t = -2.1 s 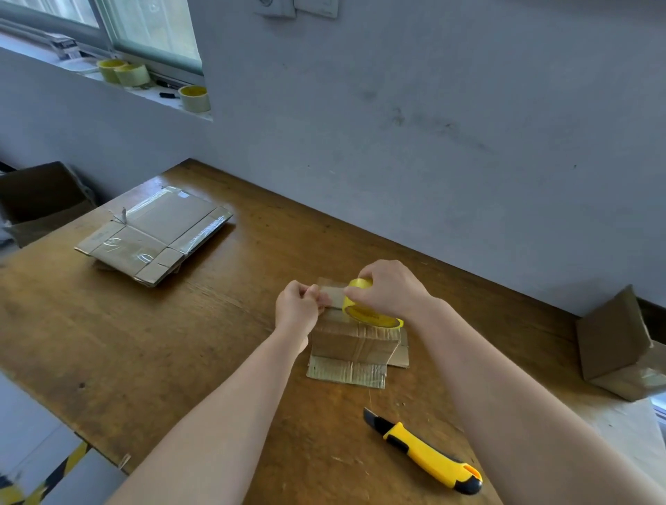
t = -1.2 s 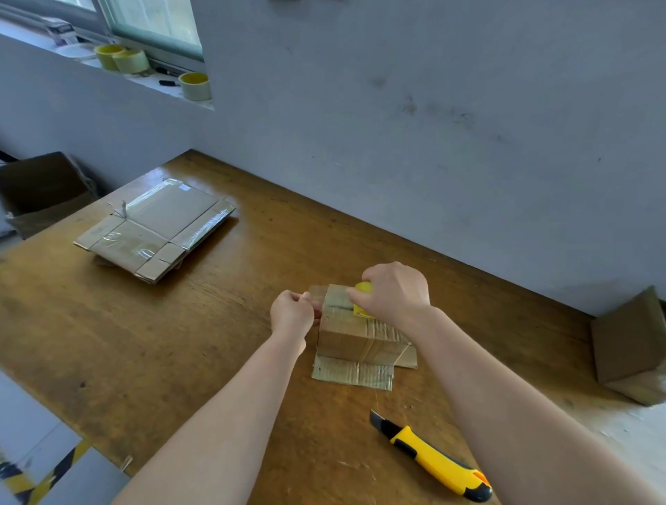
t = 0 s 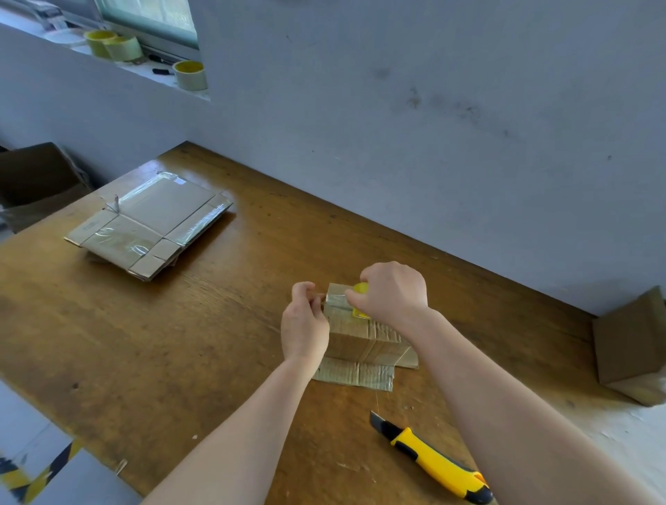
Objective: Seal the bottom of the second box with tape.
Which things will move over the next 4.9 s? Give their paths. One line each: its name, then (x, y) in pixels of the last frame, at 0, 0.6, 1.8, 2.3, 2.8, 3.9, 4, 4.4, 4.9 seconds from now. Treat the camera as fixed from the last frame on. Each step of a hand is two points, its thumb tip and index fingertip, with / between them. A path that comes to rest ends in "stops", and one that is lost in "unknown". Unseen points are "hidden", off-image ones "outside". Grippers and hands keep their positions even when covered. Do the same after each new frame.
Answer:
small cardboard box: (361, 335) (365, 335) (372, 332) (371, 332) (380, 331) (324, 304) (325, 305) (327, 301) (324, 299)
yellow tape roll: (370, 304) (372, 304) (444, 337) (433, 339) (432, 343) (353, 379) (352, 379) (347, 369) (353, 371)
left hand: (314, 296)/(311, 282) (323, 291)/(328, 296) (328, 285)/(336, 278) (334, 285)/(336, 278) (390, 318)/(379, 302) (345, 318)/(335, 272) (344, 327)/(335, 273) (342, 326)/(340, 277) (338, 341)/(334, 336)
right hand: (350, 281)/(371, 297) (351, 280)/(373, 296) (411, 298)/(430, 306) (408, 299)/(424, 307) (410, 303)/(428, 321) (342, 342)/(345, 357) (340, 338)/(343, 356) (340, 349)/(339, 345) (350, 353)/(340, 358)

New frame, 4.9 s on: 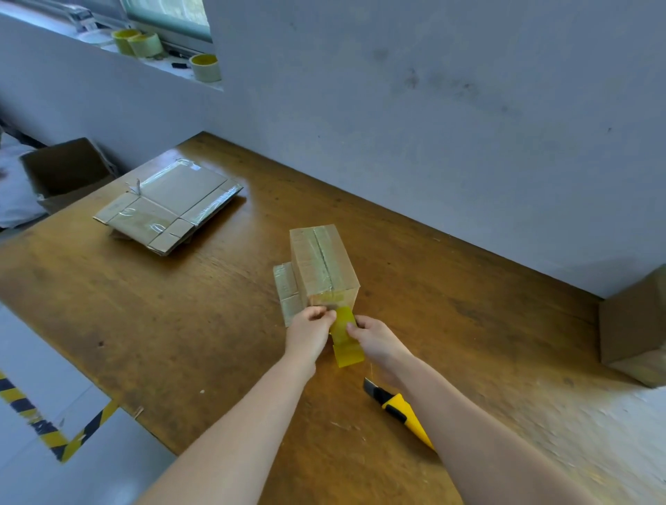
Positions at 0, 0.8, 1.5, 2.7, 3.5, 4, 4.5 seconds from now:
yellow tape roll: (347, 338) (330, 335) (324, 338) (309, 337) (291, 359) stops
yellow and black utility knife: (406, 416) (394, 341) (382, 310) (380, 372) stops
left hand: (333, 310)/(331, 307) (326, 304)/(322, 301) (322, 302)/(318, 301) (317, 301)/(316, 303) (328, 374)/(333, 340) (321, 298)/(306, 248) (316, 299)/(308, 252)
right hand: (344, 320)/(335, 326) (376, 325)/(375, 313) (343, 298)/(357, 302) (317, 296)/(323, 269) (326, 295)/(322, 259) (328, 296)/(330, 266) (333, 304)/(328, 272)

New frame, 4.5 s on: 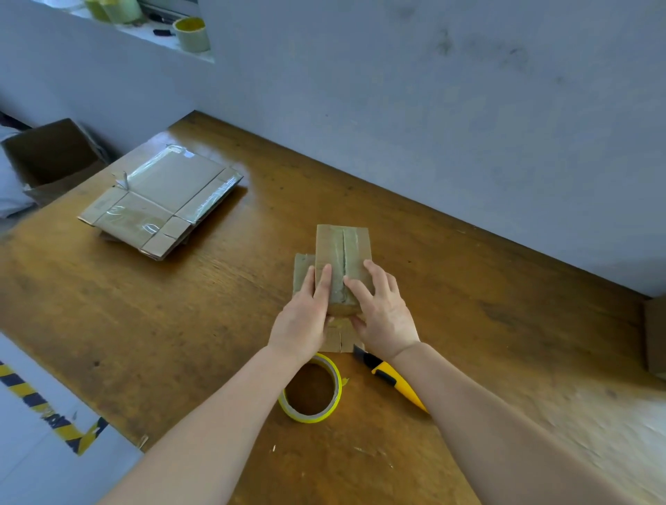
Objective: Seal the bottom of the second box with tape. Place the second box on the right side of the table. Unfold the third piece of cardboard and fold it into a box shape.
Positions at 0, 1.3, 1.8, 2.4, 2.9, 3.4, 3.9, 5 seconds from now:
small cardboard box: (342, 276) (383, 270) (393, 274) (589, 301) (635, 304) (642, 307) (637, 310) (637, 310)
left hand: (332, 310)/(323, 259) (359, 267)/(356, 268) (353, 280)/(353, 277) (590, 299)/(579, 262) (655, 301)/(645, 263) (604, 305)/(591, 270) (365, 285)/(357, 265) (90, 249)/(88, 244)
right hand: (352, 315)/(346, 280) (359, 294)/(359, 276) (443, 299)/(452, 279) outside outside outside (468, 306)/(478, 270) (155, 256)/(171, 238)

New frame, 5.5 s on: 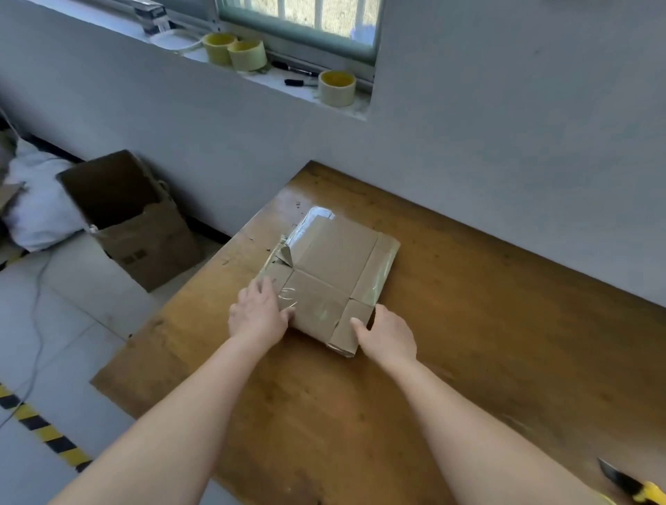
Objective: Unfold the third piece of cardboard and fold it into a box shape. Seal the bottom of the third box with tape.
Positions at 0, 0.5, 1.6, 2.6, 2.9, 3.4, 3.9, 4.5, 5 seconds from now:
larger cardboard box: (329, 278) (349, 267) (590, 339) outside outside outside outside outside outside
left hand: (292, 304)/(268, 278) (295, 279)/(281, 276) (585, 398)/(527, 377) outside outside outside outside outside/(657, 383) (594, 489)/(605, 491)
right hand: (353, 315)/(371, 317) (397, 294)/(409, 288) outside outside outside outside outside outside outside

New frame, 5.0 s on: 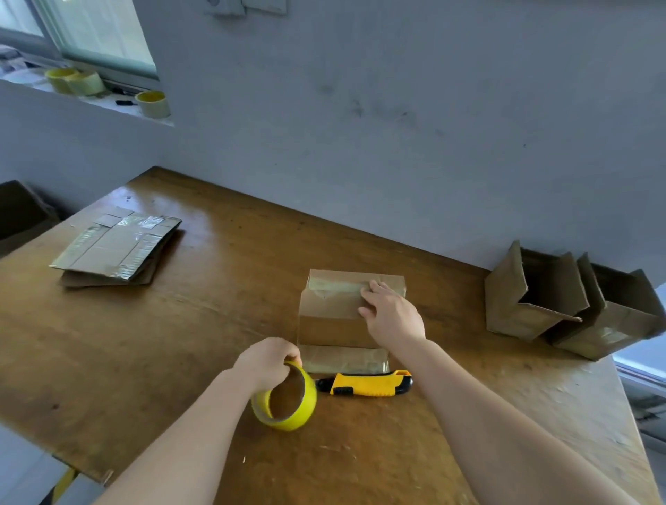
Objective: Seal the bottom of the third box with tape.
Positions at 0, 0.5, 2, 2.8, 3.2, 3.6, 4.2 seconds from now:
yellow tape roll: (284, 397) (342, 295) (359, 278) (347, 282) (347, 282) (346, 282) (350, 278)
left hand: (281, 363)/(298, 368) (322, 277)/(327, 280) (290, 277)/(296, 282) (284, 296)/(289, 300) (289, 297)/(284, 291) (298, 284)/(303, 299) (307, 276)/(322, 272)
right hand: (363, 304)/(363, 282) (368, 303)/(357, 288) (348, 259)/(362, 271) (323, 264)/(340, 273) (326, 267)/(344, 274) (323, 266)/(338, 273) (325, 257)/(345, 276)

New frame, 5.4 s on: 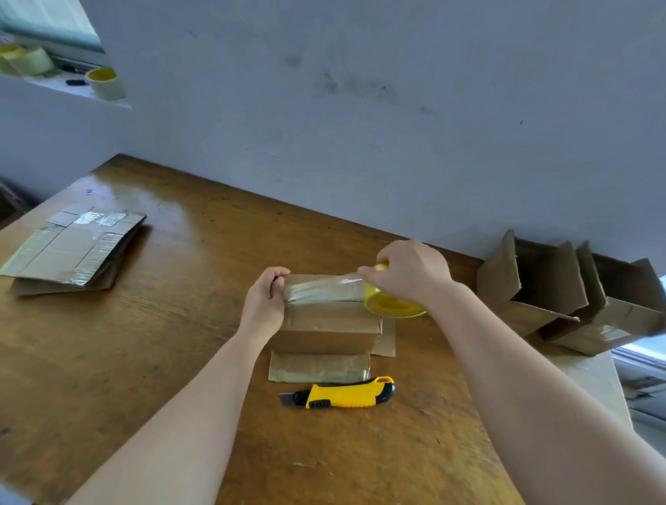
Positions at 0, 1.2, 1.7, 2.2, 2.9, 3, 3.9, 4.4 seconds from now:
yellow tape roll: (395, 293) (413, 311) (412, 317) (411, 320) (303, 338) (302, 336) (306, 348) (304, 354)
larger cardboard box: (330, 321) (329, 320) (330, 318) (331, 318) (263, 285) (263, 282) (265, 274) (264, 274)
left hand: (277, 274)/(289, 269) (279, 276)/(289, 270) (281, 276)/(289, 270) (293, 275)/(292, 271) (278, 278)/(269, 253) (277, 275)/(268, 252) (297, 303)/(285, 262) (283, 316)/(288, 324)
right hand: (357, 261)/(379, 272) (361, 279)/(405, 295) (359, 287)/(402, 304) (360, 284)/(401, 306) (293, 321)/(288, 330) (291, 318)/(288, 326) (288, 340)/(291, 337) (282, 342)/(282, 337)

